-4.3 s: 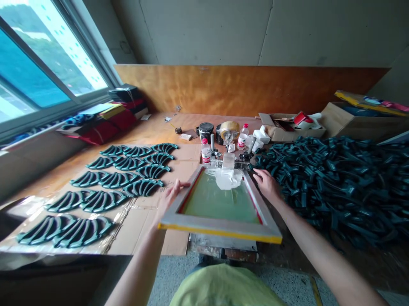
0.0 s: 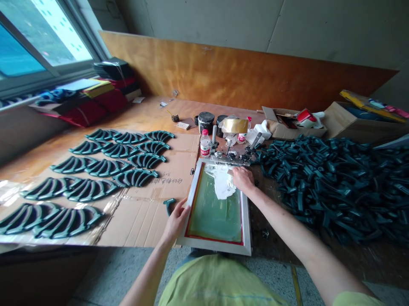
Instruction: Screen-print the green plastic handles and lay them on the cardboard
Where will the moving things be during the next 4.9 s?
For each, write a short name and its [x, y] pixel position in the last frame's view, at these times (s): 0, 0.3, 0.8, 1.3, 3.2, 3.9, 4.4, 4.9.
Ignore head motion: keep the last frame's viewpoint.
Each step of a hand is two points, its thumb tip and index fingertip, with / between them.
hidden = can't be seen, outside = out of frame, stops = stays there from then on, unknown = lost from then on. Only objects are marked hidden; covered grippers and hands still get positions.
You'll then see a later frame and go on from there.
screen-printing frame with yellow edge: [217, 206] [217, 206] [217, 205] [223, 184] [220, 197] [216, 205] [218, 206] [230, 162]
small squeegee: [233, 173] [230, 191] [231, 192] [231, 156] [231, 156] [233, 189] [228, 178] hidden
left hand: [189, 206]/[188, 200] [189, 206]/[188, 200] [189, 206]/[188, 201] [175, 167]/[186, 169] [177, 180]/[186, 182] [190, 203]/[188, 198] [189, 202]/[187, 196] [179, 151]/[189, 156]
right hand: [234, 175]/[233, 174] [236, 193]/[231, 195] [233, 191]/[227, 191] [249, 167]/[248, 162] [248, 181]/[243, 173] [238, 191]/[233, 194] [230, 182]/[226, 176] [243, 180]/[242, 175]

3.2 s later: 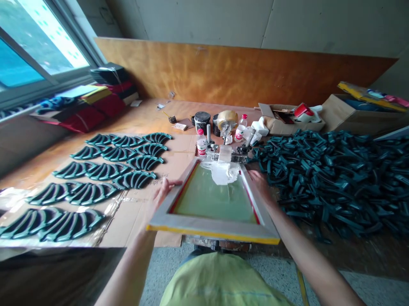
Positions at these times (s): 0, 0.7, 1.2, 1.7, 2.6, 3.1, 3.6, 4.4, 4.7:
screen-printing frame with yellow edge: [215, 195] [213, 203] [214, 204] [221, 160] [215, 147] [215, 147] [216, 192] [214, 203] [214, 204]
small squeegee: [225, 156] [229, 186] [223, 176] hidden hidden hidden [226, 154] [227, 187] [222, 187]
green plastic handle: hidden hidden hidden [226, 188] [149, 221] stops
left hand: [170, 180]/[180, 182] [186, 202]/[186, 197] [185, 201]/[185, 196] [170, 151]/[181, 156] [151, 219]/[154, 231] [167, 167]/[171, 172] [169, 177]/[179, 177] [187, 203]/[186, 198] [187, 202]/[186, 198]
right hand: [244, 178]/[239, 170] [234, 188]/[229, 191] [226, 180]/[222, 174] [239, 177]/[239, 172] [282, 197]/[279, 199] [233, 188]/[229, 185] unknown

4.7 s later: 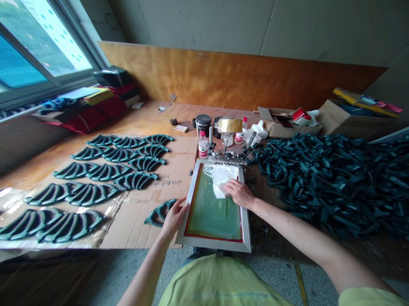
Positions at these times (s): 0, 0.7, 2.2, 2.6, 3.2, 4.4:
screen-printing frame with yellow edge: [216, 205] [227, 157] [224, 148] [219, 189] [216, 204] [225, 153]
small squeegee: [224, 188] hidden hidden [228, 155] [225, 183] hidden
left hand: [189, 203]/[188, 199] [175, 147]/[187, 152] [168, 156]/[176, 158] [169, 175]/[182, 176] [187, 205]/[184, 199] [175, 146]/[185, 151]
right hand: [232, 188]/[226, 190] [245, 174]/[246, 170] [227, 191]/[224, 192] [247, 181]/[242, 172] [231, 185]/[228, 186] [239, 184]/[240, 179]

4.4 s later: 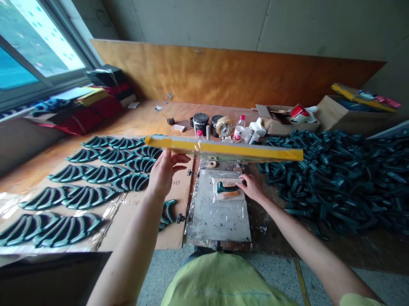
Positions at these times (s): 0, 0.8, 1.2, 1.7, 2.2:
screen-printing frame with yellow edge: [222, 153] [233, 150] stops
green plastic handle: [226, 188] [145, 235] [142, 240] [139, 238] [138, 237]
green plastic handle: hidden hidden hidden [256, 178] [228, 187]
left hand: [170, 147]/[182, 151] [151, 233]/[160, 231] [142, 238]/[155, 238] [140, 233]/[147, 243] [138, 237]/[143, 245]
right hand: [238, 183]/[239, 177] [273, 181]/[268, 179] [275, 180]/[272, 184] [258, 180]/[256, 179] [231, 190]/[228, 189]

